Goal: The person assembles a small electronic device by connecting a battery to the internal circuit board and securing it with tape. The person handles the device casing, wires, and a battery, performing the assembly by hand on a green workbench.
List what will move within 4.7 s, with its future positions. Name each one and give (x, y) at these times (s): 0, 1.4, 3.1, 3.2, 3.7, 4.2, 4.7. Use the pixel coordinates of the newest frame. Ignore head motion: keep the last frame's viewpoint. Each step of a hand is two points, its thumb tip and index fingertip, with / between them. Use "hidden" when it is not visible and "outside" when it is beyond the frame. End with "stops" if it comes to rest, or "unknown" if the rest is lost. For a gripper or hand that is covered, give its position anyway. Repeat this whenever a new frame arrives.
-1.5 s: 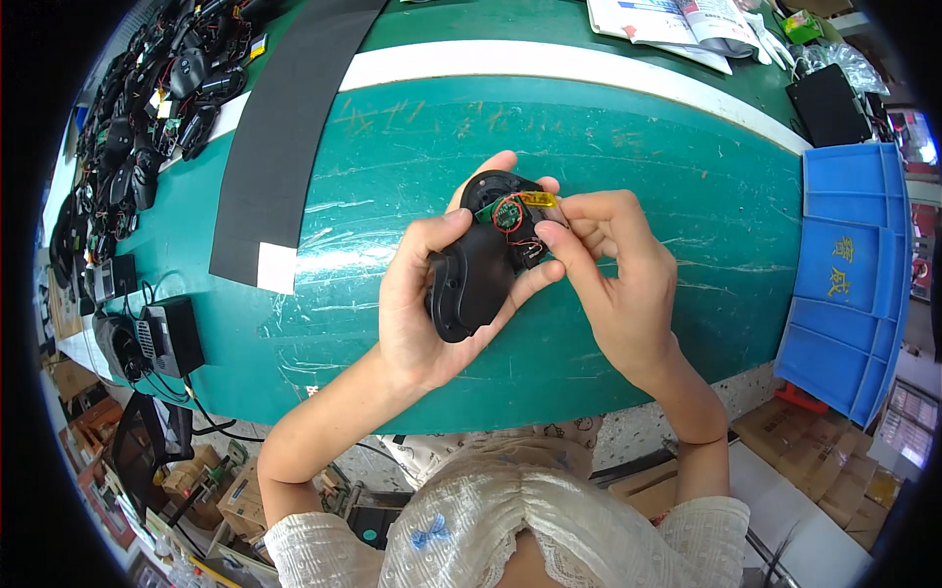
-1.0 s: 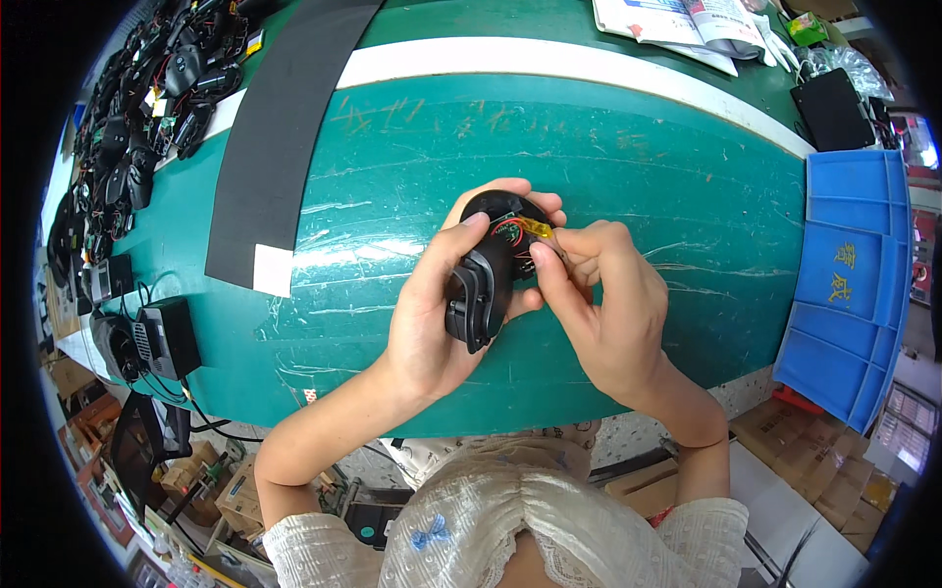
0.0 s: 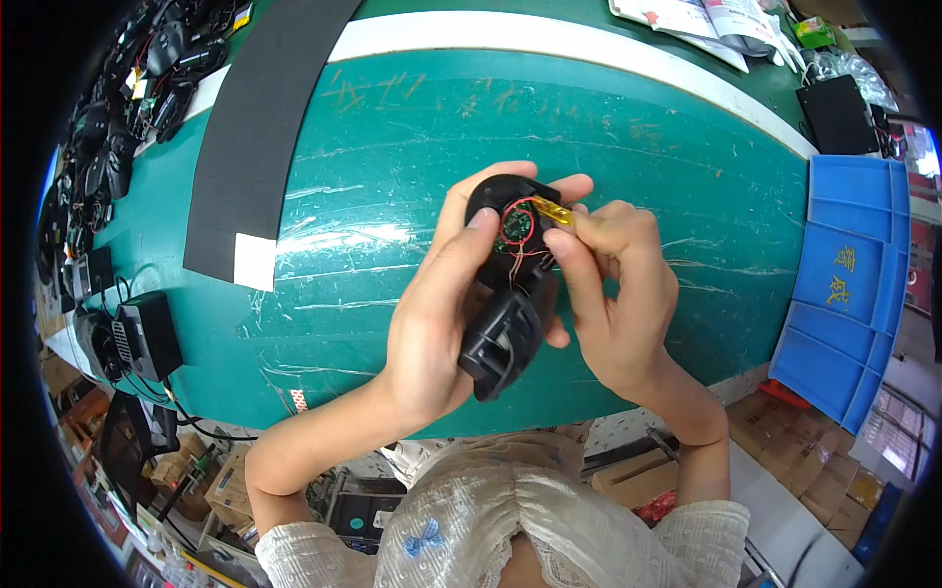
left hand: (476, 204)/(529, 166) (467, 206)/(520, 182) (500, 220)/(518, 196) (513, 224)/(522, 198) (519, 228)/(524, 191) stops
right hand: (542, 244)/(572, 235) (534, 259)/(559, 238) (537, 257)/(543, 237) (536, 263)/(545, 236) (538, 256)/(549, 233) (538, 253)/(547, 230) (540, 245)/(553, 231)

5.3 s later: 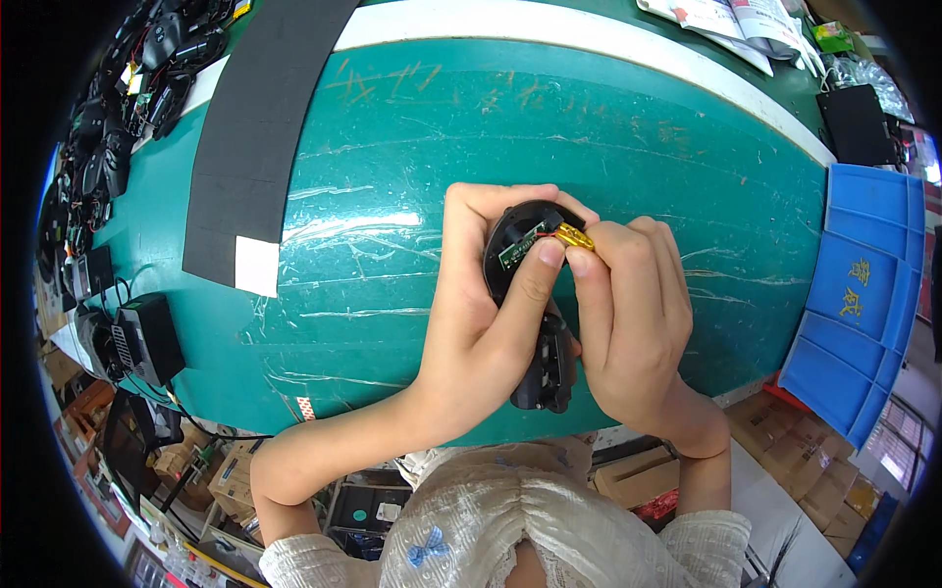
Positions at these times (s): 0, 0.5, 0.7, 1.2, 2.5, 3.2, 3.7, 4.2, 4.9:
black device casing with wired circuit board and battery: (536, 294) (534, 287) (529, 292) (504, 263) (517, 317) (523, 319) (495, 280) (510, 293) (493, 270)
left hand: (555, 243)/(544, 200) (548, 236)/(543, 192) (528, 235)/(540, 200) (502, 193)/(519, 171) (503, 228)/(554, 202) (467, 211)/(554, 213) (443, 152)/(528, 162) (470, 183)/(540, 176) (454, 159)/(519, 140)
right hand: (568, 258)/(580, 236) (566, 251)/(573, 226) (555, 260)/(567, 237) (527, 240)/(561, 224) (556, 278)/(592, 265) (562, 275)/(586, 253) (562, 271)/(611, 211) (550, 263)/(572, 231) (570, 292)/(560, 264)

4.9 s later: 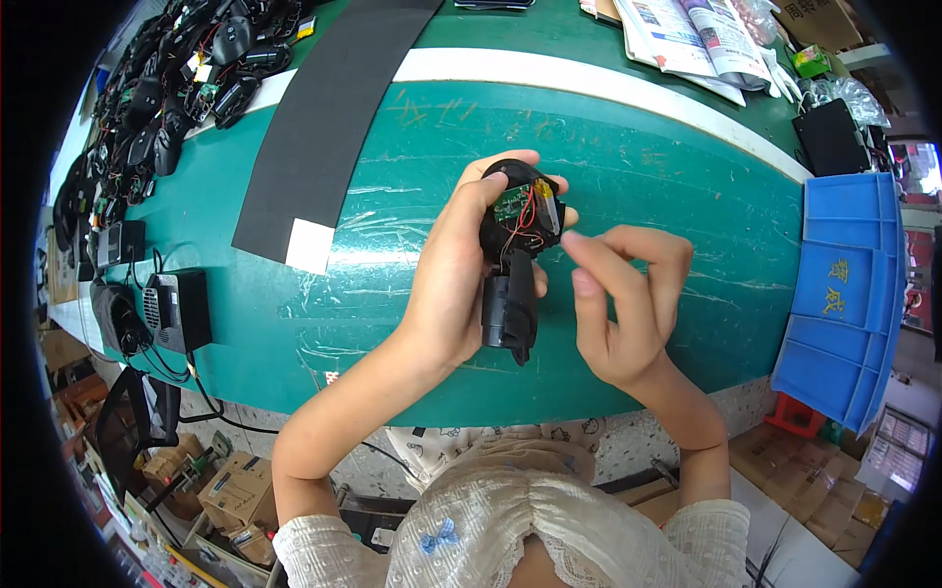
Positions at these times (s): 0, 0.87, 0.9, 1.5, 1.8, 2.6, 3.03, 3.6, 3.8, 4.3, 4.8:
black device casing with wired circuit board and battery: (515, 253) (540, 270) (538, 269) (532, 269) (520, 263) (517, 259) (506, 250) (482, 226) (485, 205) (537, 175) (530, 180)
left hand: (492, 166)/(535, 159) (518, 217)/(552, 194) (517, 217)/(552, 195) (502, 216)/(535, 195) (491, 207)/(526, 186) (480, 196)/(519, 176) (462, 181)/(505, 170) (444, 155)/(483, 150) (426, 149)/(466, 128) (478, 136)/(523, 113) (546, 194)/(524, 125)
right hand: (574, 274)/(566, 241) (547, 254)/(562, 250) (546, 253)/(560, 251) (546, 253)/(551, 249) (533, 248)/(547, 249) (531, 235)/(556, 214) (542, 233)/(561, 222) (519, 332)/(578, 235) (495, 290)/(536, 213) (585, 204)/(579, 156) (561, 211)/(577, 146)

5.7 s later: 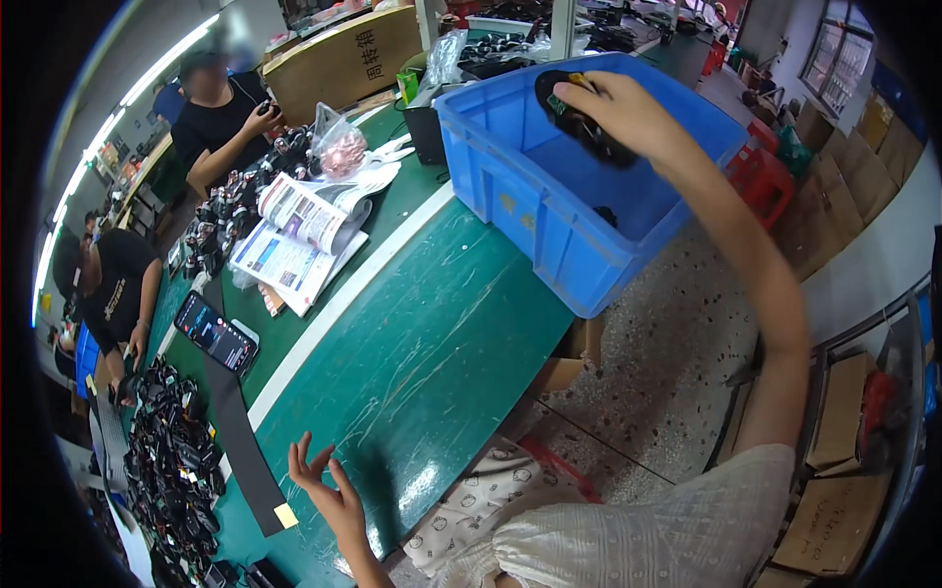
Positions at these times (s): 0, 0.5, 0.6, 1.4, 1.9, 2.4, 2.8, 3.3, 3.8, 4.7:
black device casing with wired circuit board and battery: hidden hidden hidden hidden (200, 455) (148, 463) (189, 456) (340, 389) (335, 388) (334, 418)
left hand: (327, 462)/(294, 443) (343, 468)/(316, 455) (332, 469)/(303, 458) (197, 449)/(194, 449) (215, 449)/(194, 438) (151, 460)/(142, 466) (189, 448)/(172, 449) (350, 416)/(331, 411) (321, 426)/(317, 407) (351, 430)/(316, 404)
right hand: (553, 89)/(566, 110) (566, 139)/(578, 143) (572, 90)/(576, 82) (266, 323)/(268, 281) (258, 333)/(253, 315) (263, 305)/(276, 293) (280, 396)/(274, 385) (336, 364)/(329, 353) (347, 386)/(322, 343) (353, 425)/(322, 378)

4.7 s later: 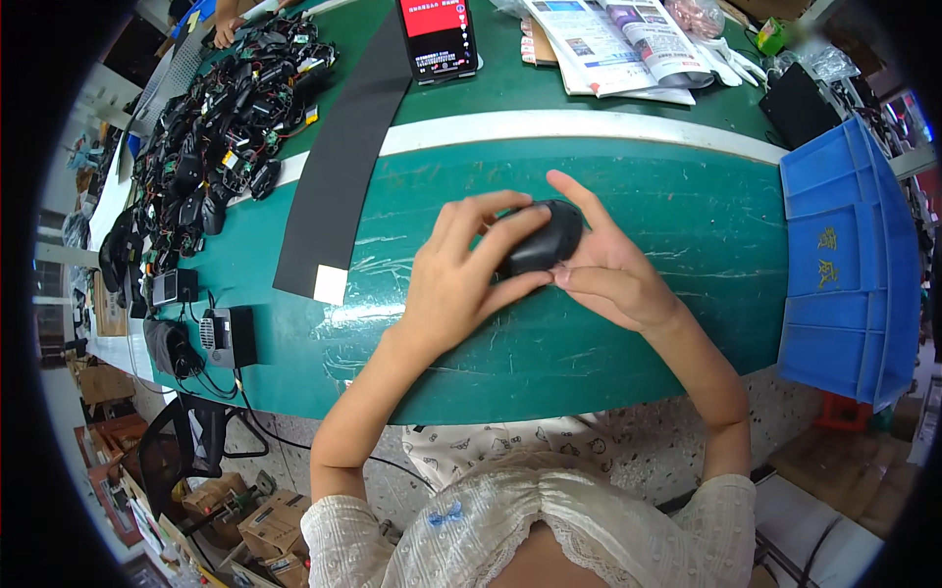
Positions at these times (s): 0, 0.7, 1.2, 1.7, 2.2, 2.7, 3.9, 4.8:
black device casing with wired circuit board and battery: (533, 240) (487, 219) (495, 221) (517, 257) (531, 244) (533, 248) (535, 268) (526, 255)
left hand: (537, 271)/(536, 206) (446, 188)/(468, 179) (465, 203)/(457, 179) (497, 235)/(497, 229) (461, 164)/(466, 155) (434, 40)/(416, 25) (533, 242)/(538, 221) outside
right hand: (560, 274)/(551, 176) (518, 276)/(503, 233) (547, 224)/(534, 214) (560, 228)/(548, 226) (570, 207)/(552, 225) (573, 205)/(557, 222) (559, 231)/(538, 222) (571, 216)/(546, 210)

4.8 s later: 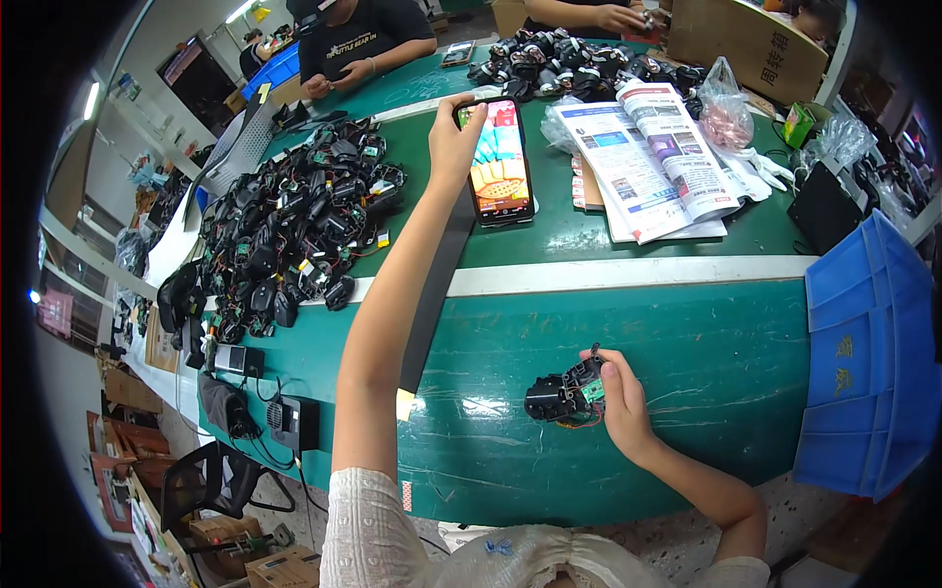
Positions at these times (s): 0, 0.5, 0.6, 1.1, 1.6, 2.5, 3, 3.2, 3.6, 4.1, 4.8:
left hand: (487, 107)/(471, 97) (474, 99)/(455, 94) (465, 106)/(429, 93) (578, 366)/(583, 339) (565, 389)/(569, 372) (557, 383)/(566, 364) (560, 380)/(566, 366) (559, 380)/(567, 365) (560, 385)/(567, 372) (554, 381)/(565, 373) (555, 393)/(566, 369)
right hand: (608, 363)/(588, 354) (606, 362)/(587, 352) (606, 360)/(590, 350) (589, 375)/(592, 349) (590, 387)/(582, 360) (585, 398)/(581, 374) (561, 418)/(576, 376) (560, 419)/(573, 377) (561, 416)/(570, 381) (569, 406)/(575, 376) (572, 403)/(579, 375)

